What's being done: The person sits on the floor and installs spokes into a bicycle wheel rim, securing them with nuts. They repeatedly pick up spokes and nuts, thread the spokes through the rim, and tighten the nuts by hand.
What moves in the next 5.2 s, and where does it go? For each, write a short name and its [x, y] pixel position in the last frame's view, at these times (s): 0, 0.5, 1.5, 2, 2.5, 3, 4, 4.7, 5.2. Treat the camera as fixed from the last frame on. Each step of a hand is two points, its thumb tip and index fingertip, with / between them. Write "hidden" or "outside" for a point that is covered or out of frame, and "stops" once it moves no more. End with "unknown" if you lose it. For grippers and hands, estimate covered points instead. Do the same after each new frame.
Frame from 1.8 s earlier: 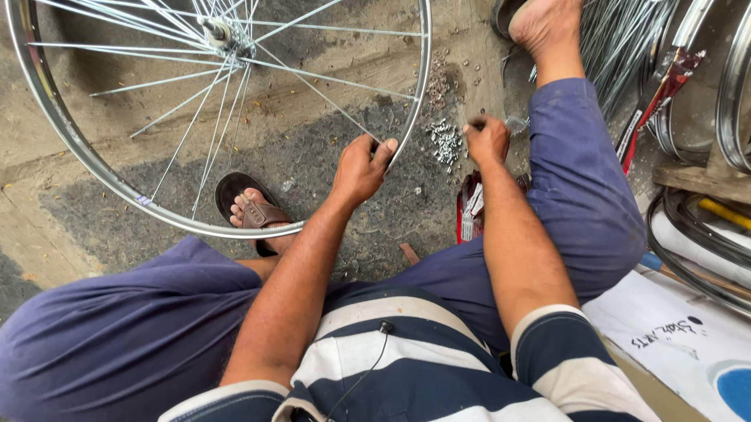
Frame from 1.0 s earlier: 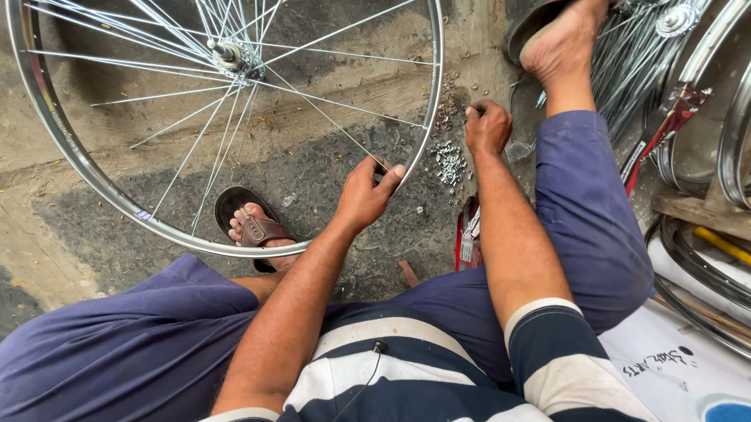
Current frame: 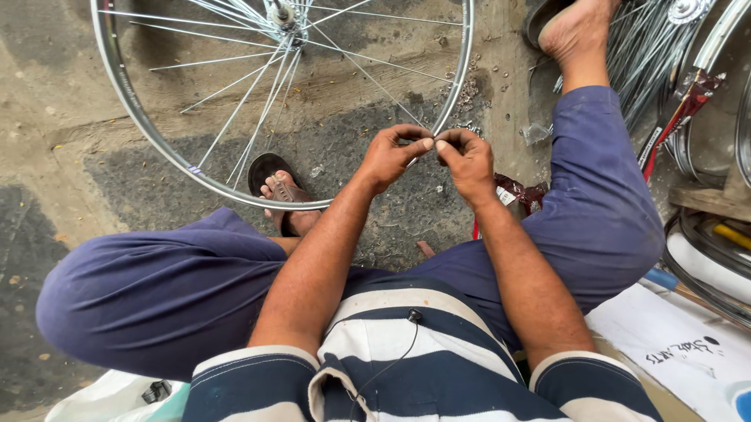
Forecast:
silver spoked bicycle wheel: [285, 23] [289, 29] [293, 29] [279, 24] [319, 40] [310, 25] [292, 41] [281, 31] [286, 44]
left hand: [429, 138]/[427, 135] [427, 145]/[423, 141] [348, 112]/[323, 86] [323, 92]/[312, 93] [289, 91]/[287, 85] [340, 66]/[344, 71] [247, 64]/[228, 55] [222, 58]/[212, 53] [249, 87]/[243, 86]
right hand: [440, 142]/[439, 139] [436, 151]/[435, 144] [447, 147]/[452, 139] [437, 159]/[437, 151] [461, 139]/[462, 131] [451, 132]/[455, 125] [442, 129]/[447, 122] [434, 115]/[438, 107] [432, 110]/[436, 102]

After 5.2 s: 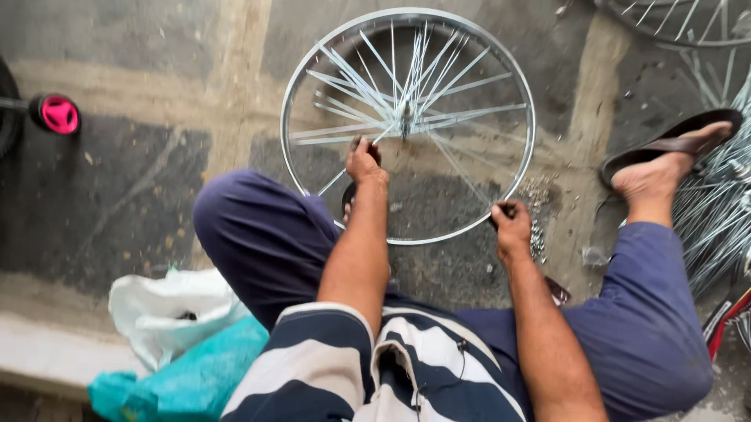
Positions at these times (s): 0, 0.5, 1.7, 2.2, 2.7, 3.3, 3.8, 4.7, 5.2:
silver spoked bicycle wheel: [406, 122] [407, 124] [389, 122] [390, 121] [388, 122] [388, 113] [390, 110] stops
left hand: [367, 140]/[363, 137] [419, 183]/[419, 193] [450, 211]/[449, 217] [468, 200]/[466, 207] [466, 200]/[465, 208] [467, 198]/[461, 207] [469, 196]/[460, 203] [479, 197]/[476, 201] [479, 197]/[473, 203]
right hand: [494, 207]/[500, 203] [495, 205]/[501, 201] [489, 203]/[495, 199] [469, 218]/[478, 214] [468, 213]/[482, 213] [466, 210]/[469, 206] [465, 212]/[470, 205] [528, 205]/[531, 199] [519, 206]/[520, 206]

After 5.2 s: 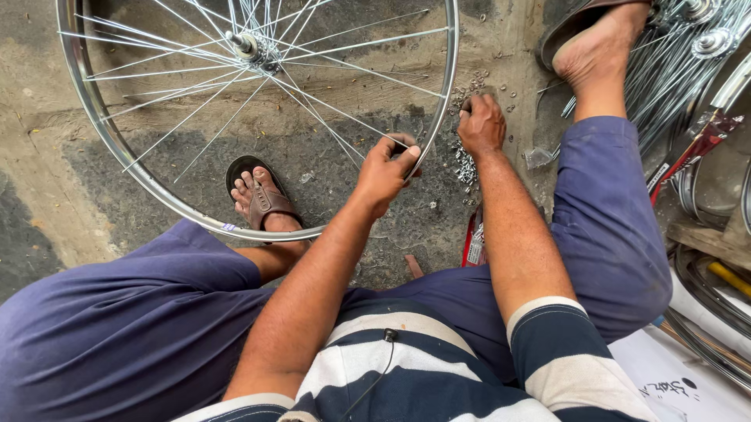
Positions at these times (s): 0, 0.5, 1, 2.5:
left hand: [418, 147]/[413, 152] [421, 150]/[414, 151] [414, 136]/[406, 143] [384, 147]/[381, 134]
right hand: [466, 112]/[467, 112] [470, 120]/[470, 118] [485, 132]/[484, 127] [432, 128]/[432, 126]

